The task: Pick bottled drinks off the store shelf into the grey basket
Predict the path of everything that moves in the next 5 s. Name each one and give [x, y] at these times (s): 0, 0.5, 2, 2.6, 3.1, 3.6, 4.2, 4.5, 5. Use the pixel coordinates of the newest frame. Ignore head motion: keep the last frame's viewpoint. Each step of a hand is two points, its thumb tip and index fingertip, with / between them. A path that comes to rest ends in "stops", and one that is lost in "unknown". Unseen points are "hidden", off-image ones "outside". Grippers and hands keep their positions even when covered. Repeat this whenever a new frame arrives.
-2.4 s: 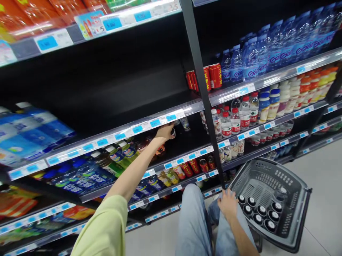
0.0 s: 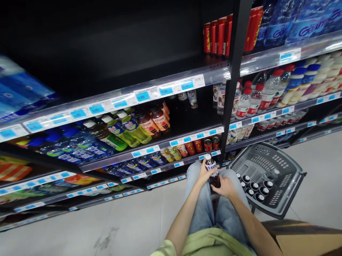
left hand: [221, 168]/[211, 157] [220, 169]/[212, 158] [219, 169]/[211, 160] [212, 166]/[208, 158] [212, 164]/[207, 158] [209, 164]/[204, 158] [211, 165]/[206, 159] [211, 165]/[206, 159] [209, 163]/[207, 159]
right hand: [213, 184]/[217, 179] [213, 184]/[218, 179] [214, 185]/[218, 182] [225, 176]/[221, 178] [226, 173]/[218, 185] [221, 180]/[219, 178] [226, 177]/[226, 173] [222, 182]/[228, 175] [228, 175]/[225, 177]

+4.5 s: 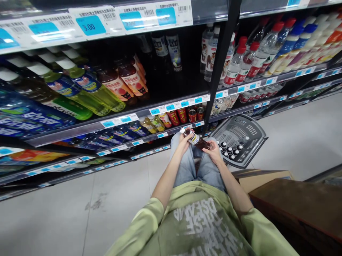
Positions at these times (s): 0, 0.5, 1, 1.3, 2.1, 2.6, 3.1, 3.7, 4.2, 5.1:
dark tea bottle with white cap and label: [196, 139] [196, 141] [199, 140] [198, 141] [199, 157] [205, 161] [215, 154] [239, 140] [229, 137] hidden
left hand: [194, 134]/[189, 129] [192, 132]/[189, 129] [193, 132]/[191, 129] [193, 132]/[191, 130] [205, 151]/[207, 146] [215, 156]/[214, 152] [215, 161]/[216, 154] [213, 162]/[213, 145] stops
right hand: [203, 148]/[208, 143] [208, 142]/[205, 144] unknown

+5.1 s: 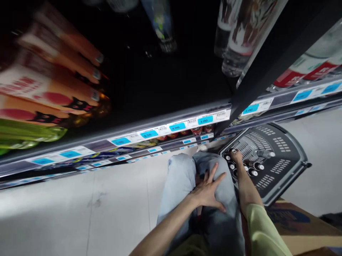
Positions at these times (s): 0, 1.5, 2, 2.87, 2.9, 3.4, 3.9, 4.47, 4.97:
dark tea bottle with white cap and label: hidden outside [137, 4] outside outside outside [219, 193] [216, 191] [216, 188]
left hand: [227, 218]/[225, 173] [171, 24]/outside [167, 45]/[155, 27] [186, 35]/[165, 5] [186, 38]/[165, 7] [188, 204]/[189, 178] [214, 201]/[213, 187] [215, 203]/[213, 181] [215, 198]/[213, 182]

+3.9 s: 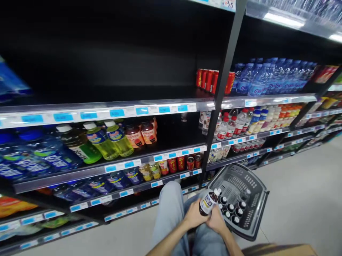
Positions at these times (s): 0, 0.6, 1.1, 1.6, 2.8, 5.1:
dark tea bottle with white cap and label: [209, 202] [207, 206] [207, 206] [207, 205] [210, 204] [220, 213]
left hand: [207, 217]/[205, 206] [209, 223]/[206, 205] [209, 221]/[207, 209] [209, 221]/[206, 210] [212, 220]/[207, 206] [208, 204]/[207, 202]

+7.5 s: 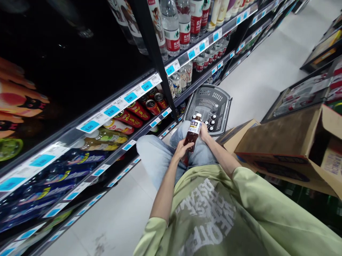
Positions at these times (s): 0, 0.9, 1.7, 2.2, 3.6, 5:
dark tea bottle with white cap and label: [193, 132] [202, 115] [211, 105] [211, 113] [215, 115] [215, 115]
left hand: [195, 143]/[193, 143] [199, 138]/[194, 127] [192, 138]/[194, 135] [193, 134]/[195, 131] [193, 143]/[195, 141] unknown
right hand: [199, 119]/[198, 123] [207, 96]/[213, 100] [211, 102]/[216, 103] [210, 110]/[213, 110] [183, 123]/[182, 122] [181, 131]/[183, 125]

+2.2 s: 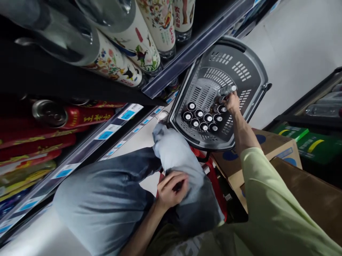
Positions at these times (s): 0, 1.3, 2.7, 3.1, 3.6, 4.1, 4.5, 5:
dark tea bottle with white cap and label: [221, 107] [234, 140] stops
right hand: [221, 97]/[226, 99] [168, 142]/[167, 133] [164, 155]/[168, 141] [164, 156]/[169, 140] [165, 157]/[169, 141] [153, 189]/[160, 165] [153, 192]/[153, 181] [154, 189]/[155, 177]

